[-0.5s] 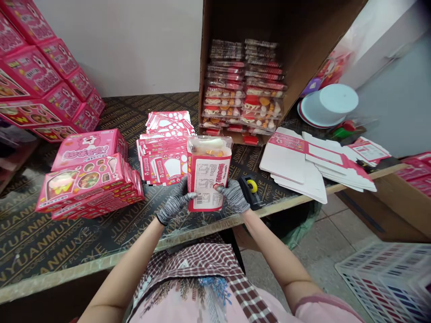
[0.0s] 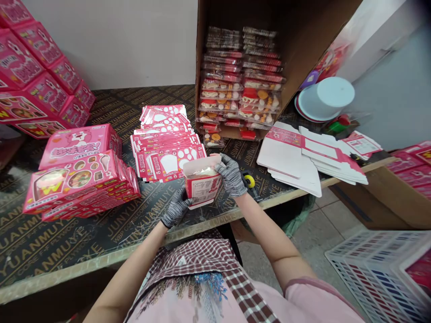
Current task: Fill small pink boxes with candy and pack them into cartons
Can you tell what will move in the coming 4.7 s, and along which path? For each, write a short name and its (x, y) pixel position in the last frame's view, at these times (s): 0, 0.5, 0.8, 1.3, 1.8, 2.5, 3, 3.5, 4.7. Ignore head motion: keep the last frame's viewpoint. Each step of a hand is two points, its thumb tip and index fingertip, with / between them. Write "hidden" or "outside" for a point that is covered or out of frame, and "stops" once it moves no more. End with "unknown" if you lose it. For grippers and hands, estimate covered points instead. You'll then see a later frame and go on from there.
small pink window box: (203, 183) (202, 185) (204, 187) (202, 190) (200, 193) (201, 190) (199, 193) (201, 191) (210, 186)
right hand: (214, 161)/(210, 156) (217, 171)/(216, 161) (222, 169)/(216, 173) (218, 183)/(209, 178) (211, 185)/(206, 181) (209, 178)/(207, 179) (213, 192)/(209, 184) (260, 192)/(261, 194) (243, 191)/(233, 187)

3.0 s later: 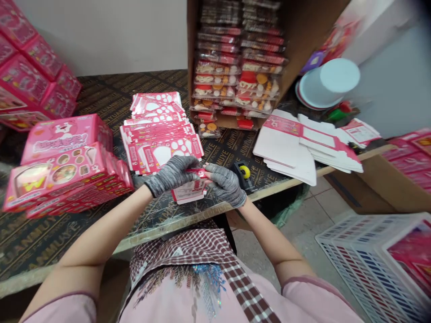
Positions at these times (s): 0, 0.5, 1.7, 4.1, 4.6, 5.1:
small pink window box: (191, 186) (193, 184) (202, 179) hidden hidden (181, 185)
left hand: (195, 177)/(196, 172) (192, 173)/(196, 169) (192, 174)/(202, 163) unknown
right hand: (204, 185)/(201, 177) (254, 183)/(255, 184) (235, 183)/(226, 178) unknown

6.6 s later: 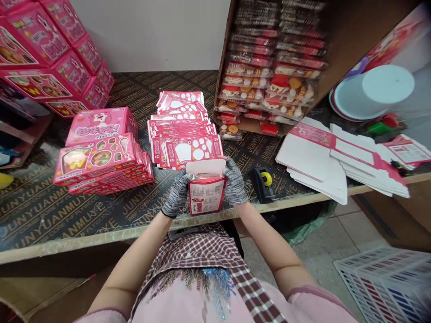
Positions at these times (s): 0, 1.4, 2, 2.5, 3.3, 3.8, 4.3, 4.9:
small pink window box: (206, 190) (229, 182) (231, 180) (231, 180) (231, 179) (209, 190) (80, 153) (95, 148)
left hand: (191, 175)/(192, 171) (215, 181)/(226, 176) (215, 179)/(228, 173) (218, 181)/(227, 173) (229, 181)/(226, 178) (201, 191)/(195, 168) (49, 155)/(42, 140) (194, 169)/(196, 144)
right hand: (219, 170)/(218, 159) (273, 192)/(275, 193) (276, 200)/(275, 203) (255, 198)/(240, 187) (236, 187)/(230, 193) (224, 194)/(221, 184) (201, 169)/(207, 154) (213, 149)/(215, 143)

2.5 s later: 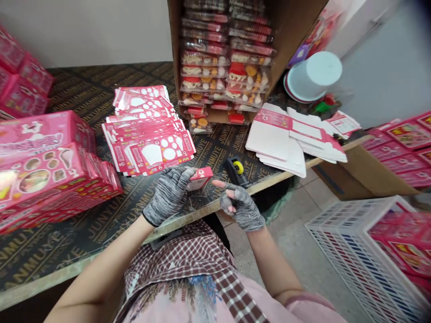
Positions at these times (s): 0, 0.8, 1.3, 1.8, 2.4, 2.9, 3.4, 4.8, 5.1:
small pink window box: (198, 179) (198, 177) (179, 192) outside outside stops
small pink window box: (159, 151) (159, 151) (159, 151) (159, 151) (161, 155) (156, 157) (162, 174) (160, 176) (156, 167)
clear candy packet: (200, 125) (200, 125) (200, 125) (200, 125) (200, 125) (197, 124) (202, 133) hidden (205, 177)
left hand: (187, 181)/(196, 171) (198, 179)/(196, 176) (166, 198)/(158, 173) outside (168, 171)/(166, 144) (173, 174)/(170, 144) (177, 187)/(168, 155) (175, 184)/(165, 156) (172, 181)/(166, 155)
right hand: (225, 191)/(212, 183) (206, 184)/(201, 192) (199, 191)/(196, 182) (174, 170)/(178, 153) (185, 147)/(185, 140) (191, 130)/(191, 133) (195, 149)/(193, 141) unknown

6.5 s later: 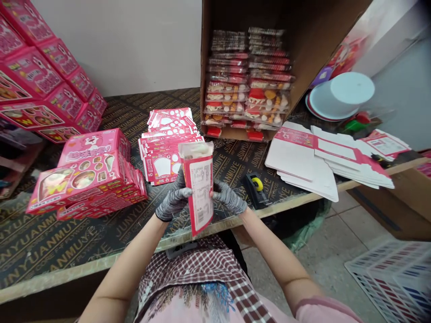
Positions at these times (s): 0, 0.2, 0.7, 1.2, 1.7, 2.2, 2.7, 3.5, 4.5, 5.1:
small pink window box: (199, 190) (200, 183) (204, 188) (202, 190) (202, 193) (202, 196) (215, 193) (215, 192) (216, 192) (208, 191)
clear candy packet: (197, 151) (197, 148) (204, 170) (203, 178) hidden hidden hidden hidden hidden hidden
left hand: (195, 192)/(199, 166) (188, 186)/(184, 166) (198, 199)/(196, 189) (188, 179)/(190, 175) (191, 182)/(187, 179) (195, 194)/(195, 189) (205, 189)/(215, 182) (206, 188)/(214, 180) (214, 189)/(212, 188) (189, 194)/(193, 189)
right hand: (210, 193)/(203, 180) (208, 187)/(206, 182) (216, 164)/(214, 163) (218, 170)/(213, 159) (218, 173)/(215, 177) (213, 190)/(209, 185) (268, 197)/(270, 200) (275, 202)/(274, 208) (215, 199)/(218, 214) (226, 163)/(221, 166)

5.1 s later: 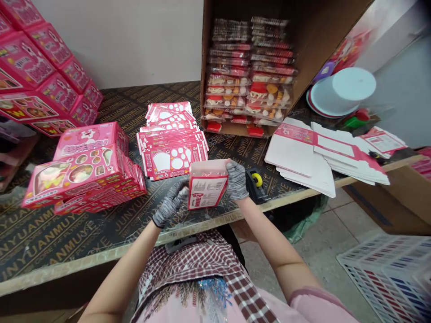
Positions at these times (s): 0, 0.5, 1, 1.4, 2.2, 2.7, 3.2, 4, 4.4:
small pink window box: (207, 186) (202, 189) (205, 195) (207, 198) (212, 195) (215, 183) (219, 186) (224, 186) (225, 191)
left hand: (188, 188)/(193, 184) (190, 179)/(190, 169) (194, 193)/(193, 189) (195, 196)/(197, 195) (199, 189)/(214, 179) (205, 183)/(215, 177) (207, 183)/(219, 176) (216, 191)/(223, 184) (219, 188)/(222, 183)
right hand: (227, 158)/(221, 162) (214, 174)/(213, 162) (225, 179)/(216, 180) (216, 180)/(215, 181) (244, 190)/(246, 175) (263, 192)/(266, 194) (267, 200)/(269, 204) (233, 188)/(220, 194) (227, 197)/(233, 189)

